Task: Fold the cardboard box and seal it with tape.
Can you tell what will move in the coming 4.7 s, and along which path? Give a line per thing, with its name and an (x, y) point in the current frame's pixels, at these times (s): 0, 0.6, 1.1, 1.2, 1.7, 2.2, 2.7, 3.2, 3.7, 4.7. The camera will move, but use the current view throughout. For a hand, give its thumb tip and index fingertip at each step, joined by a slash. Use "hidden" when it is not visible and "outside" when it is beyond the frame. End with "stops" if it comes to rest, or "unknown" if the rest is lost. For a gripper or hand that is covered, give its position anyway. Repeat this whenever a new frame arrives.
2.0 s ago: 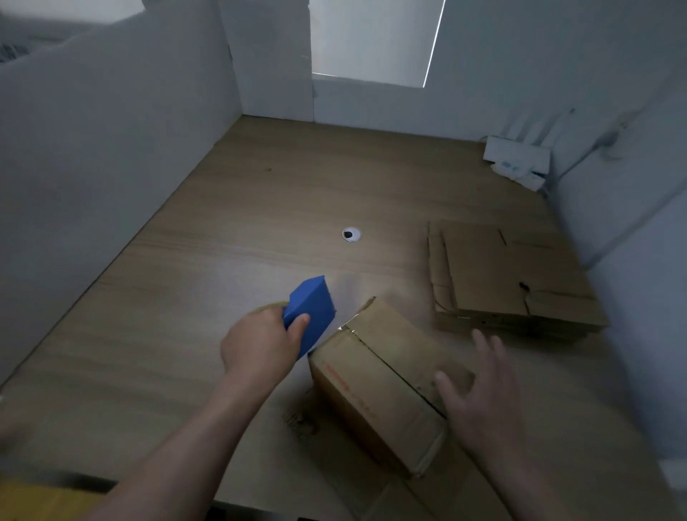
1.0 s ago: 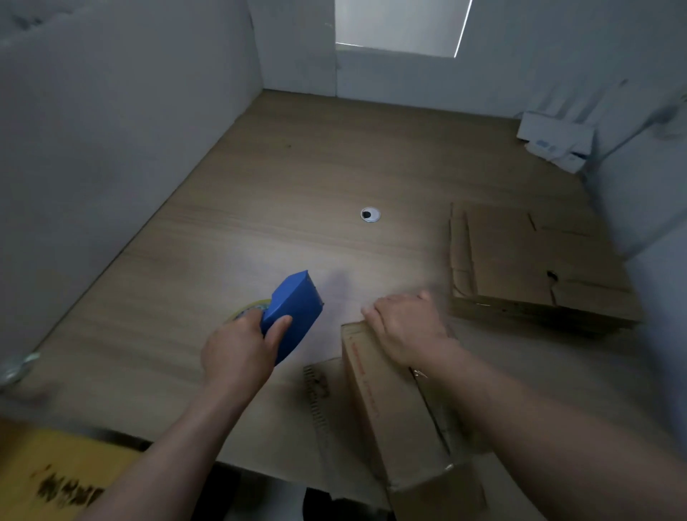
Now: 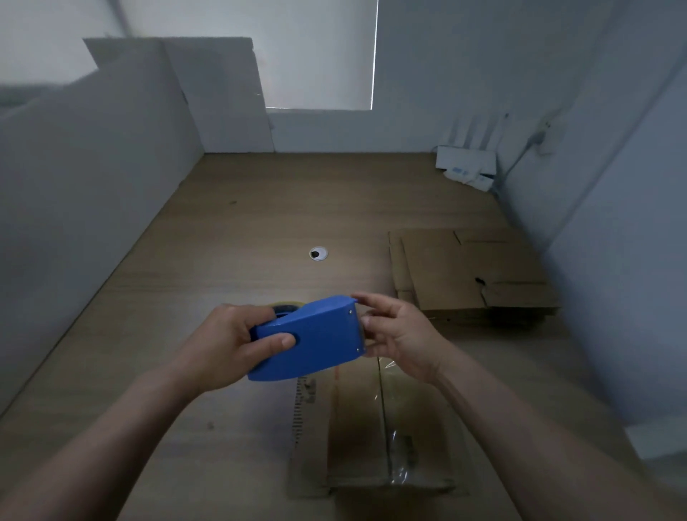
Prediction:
blue tape dispenser: (308, 338) (372, 346) (317, 323) (319, 324) (323, 322) (324, 323) (267, 346) (287, 361) (267, 360) (247, 355)
cardboard box with red print: (386, 430) (386, 430) (386, 430) (386, 430) (386, 430) (393, 424) (391, 424) (390, 419) (382, 414) (376, 428)
left hand: (295, 336)/(269, 346) (363, 340)/(328, 351) (320, 297)/(295, 322) (323, 297)/(301, 321) (326, 298)/(306, 318) (328, 300)/(308, 320) (271, 325)/(246, 345) (296, 339)/(269, 347) (264, 356)/(250, 360) (237, 348)/(227, 354)
right hand: (361, 322)/(349, 298) (410, 327)/(407, 329) (425, 328)/(422, 327) (426, 327)/(422, 326) (424, 331)/(442, 310) (412, 329)/(421, 323) (411, 330)/(417, 325) (411, 331)/(413, 328) (394, 330)/(397, 310) (301, 374)/(330, 365)

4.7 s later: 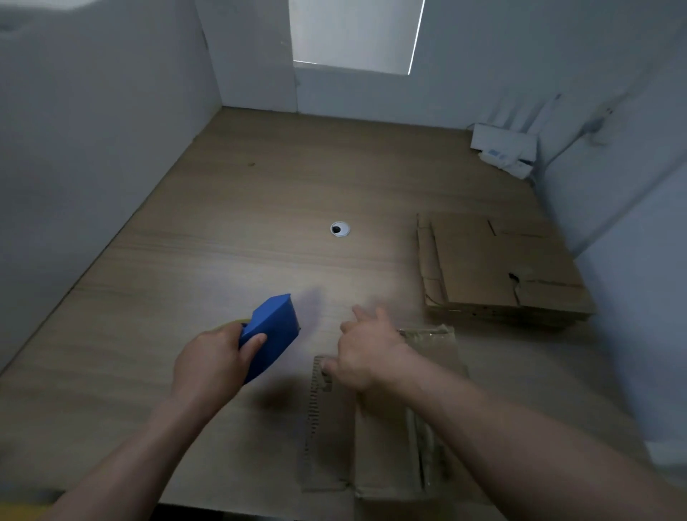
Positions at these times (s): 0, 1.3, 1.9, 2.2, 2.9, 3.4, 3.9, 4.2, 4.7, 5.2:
blue tape dispenser: (268, 334) (276, 341) (293, 329) (290, 330) (322, 340) (373, 369) (384, 362) (317, 352) (316, 359) (317, 349)
cardboard box with red print: (399, 424) (400, 425) (412, 394) (411, 398) (416, 428) (432, 431) stops
left hand: (259, 327)/(246, 330) (263, 338)/(246, 356) (280, 318)/(265, 322) (278, 321)/(265, 325) (309, 327)/(291, 344) (363, 350)/(331, 357) (369, 343)/(333, 363) (311, 328)/(286, 354) (311, 330)/(294, 359) (312, 323)/(297, 351)
right hand: (323, 359)/(351, 352) (413, 347)/(423, 336) (423, 392)/(442, 345) (408, 383)/(439, 342) (421, 389)/(434, 340) (426, 356)/(407, 342) (438, 342)/(430, 346) (462, 320)/(457, 322) (444, 316)/(439, 324) (442, 313)/(435, 318)

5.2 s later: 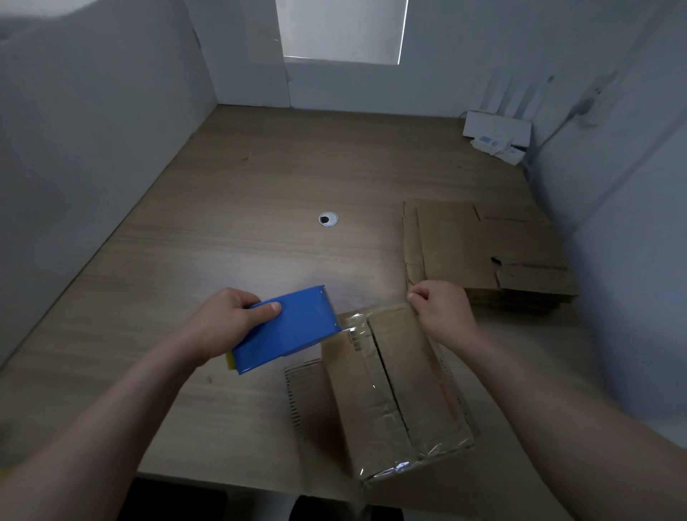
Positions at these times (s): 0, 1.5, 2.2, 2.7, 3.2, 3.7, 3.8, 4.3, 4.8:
blue tape dispenser: (286, 328) (265, 355) (228, 369) (223, 378) stops
cardboard box with red print: (395, 394) (380, 398) (379, 399) (384, 397) (396, 394) (396, 392) (396, 394) (381, 384) (371, 377)
left hand: (280, 302)/(266, 329) (271, 326)/(244, 343) (229, 398)/(216, 388) (347, 339)/(313, 316) (371, 339)/(354, 316) (358, 308)/(351, 314) (371, 311)/(363, 308) (358, 347)/(336, 315) (360, 334)/(340, 298)
right hand: (413, 295)/(407, 300) (376, 313)/(378, 305) (377, 315)/(380, 304) (382, 316)/(387, 292) (394, 319)/(392, 294) (394, 299)/(397, 319) (395, 299)/(395, 315) (409, 295)/(401, 318) (397, 346)/(425, 311)

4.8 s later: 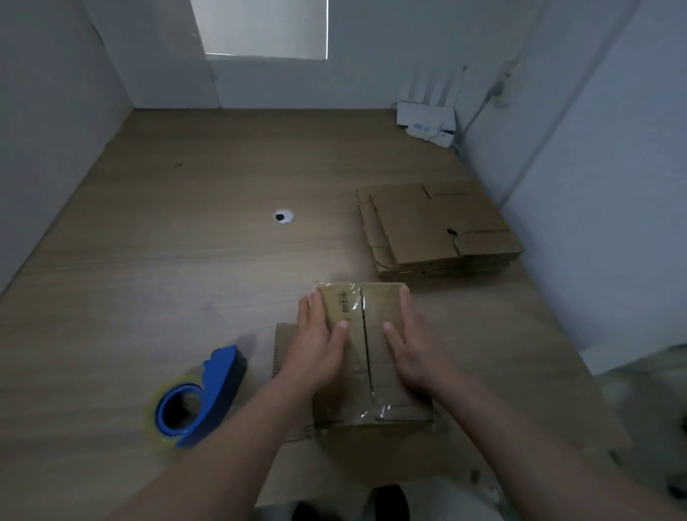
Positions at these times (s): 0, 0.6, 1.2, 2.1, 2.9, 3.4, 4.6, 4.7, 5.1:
cardboard box with red print: (367, 357) (380, 365) (381, 366) (368, 351) (467, 422) (414, 408) hidden hidden hidden
left hand: (348, 317)/(319, 287) (377, 388)/(329, 336) (365, 428)/(333, 343) (338, 342)/(324, 325) (369, 362)/(369, 365) (366, 432)/(357, 350) outside outside unknown
right hand: (384, 323)/(404, 285) (396, 385)/(400, 340) (389, 434)/(396, 331) (408, 300)/(401, 323) (523, 338)/(460, 343) (444, 416)/(436, 338) (254, 506)/(172, 446) outside unknown

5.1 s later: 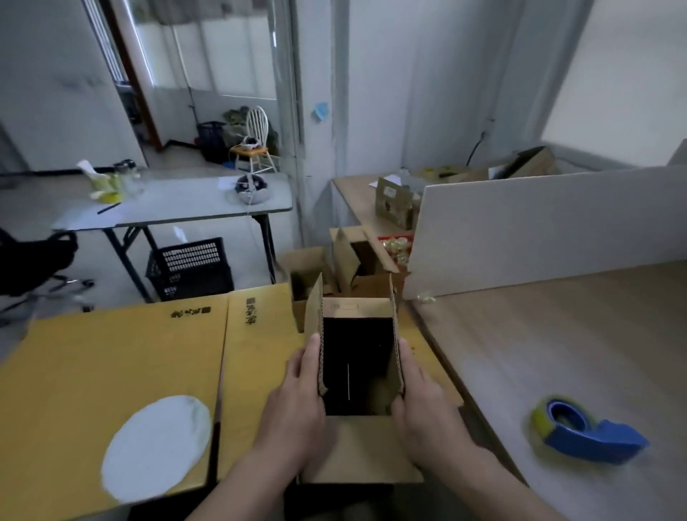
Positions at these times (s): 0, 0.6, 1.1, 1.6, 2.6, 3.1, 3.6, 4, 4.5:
cardboard box with red print: (357, 381) (218, 303) (244, 266) (244, 259) (229, 292) hidden hidden hidden hidden
left hand: (314, 385)/(309, 329) (198, 327)/(193, 285) (221, 291)/(218, 259) (226, 284)/(210, 255) (408, 333)/(408, 288) outside outside outside outside
right hand: (393, 386)/(402, 324) (265, 314)/(263, 274) (272, 279)/(273, 253) (275, 277)/(280, 249) (463, 359)/(480, 317) outside outside outside outside

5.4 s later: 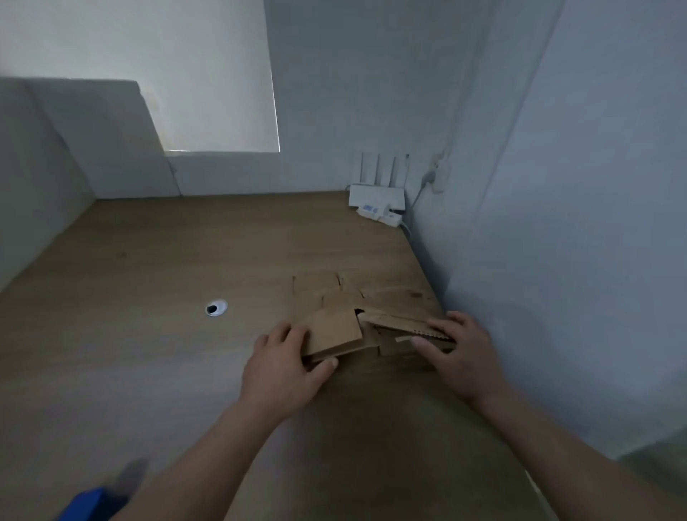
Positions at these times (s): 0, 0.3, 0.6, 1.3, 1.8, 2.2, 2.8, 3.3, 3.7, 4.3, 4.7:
cardboard box with white labels: (365, 329) (364, 335) (339, 417) (322, 415) (325, 418) (326, 415) (341, 434) (343, 439) (341, 437) (340, 437) (323, 448)
left hand: (335, 356)/(308, 329) (287, 348)/(264, 324) (267, 414)/(258, 434) (242, 430)/(242, 442) (236, 427)/(142, 418) (207, 437)/(189, 383) (250, 444)/(268, 410) (267, 441)/(255, 462) (303, 438)/(288, 370) (313, 446)/(284, 393) (301, 448)/(268, 385)
right hand: (410, 341)/(427, 325) (412, 336)/(429, 365) (405, 376)/(434, 417) (385, 362)/(408, 368) (374, 381)/(420, 401) (405, 343)/(428, 381) (399, 382)/(397, 380) (374, 385)/(385, 382) (369, 415)/(369, 361) (373, 401)/(367, 335) (336, 520)/(322, 433)

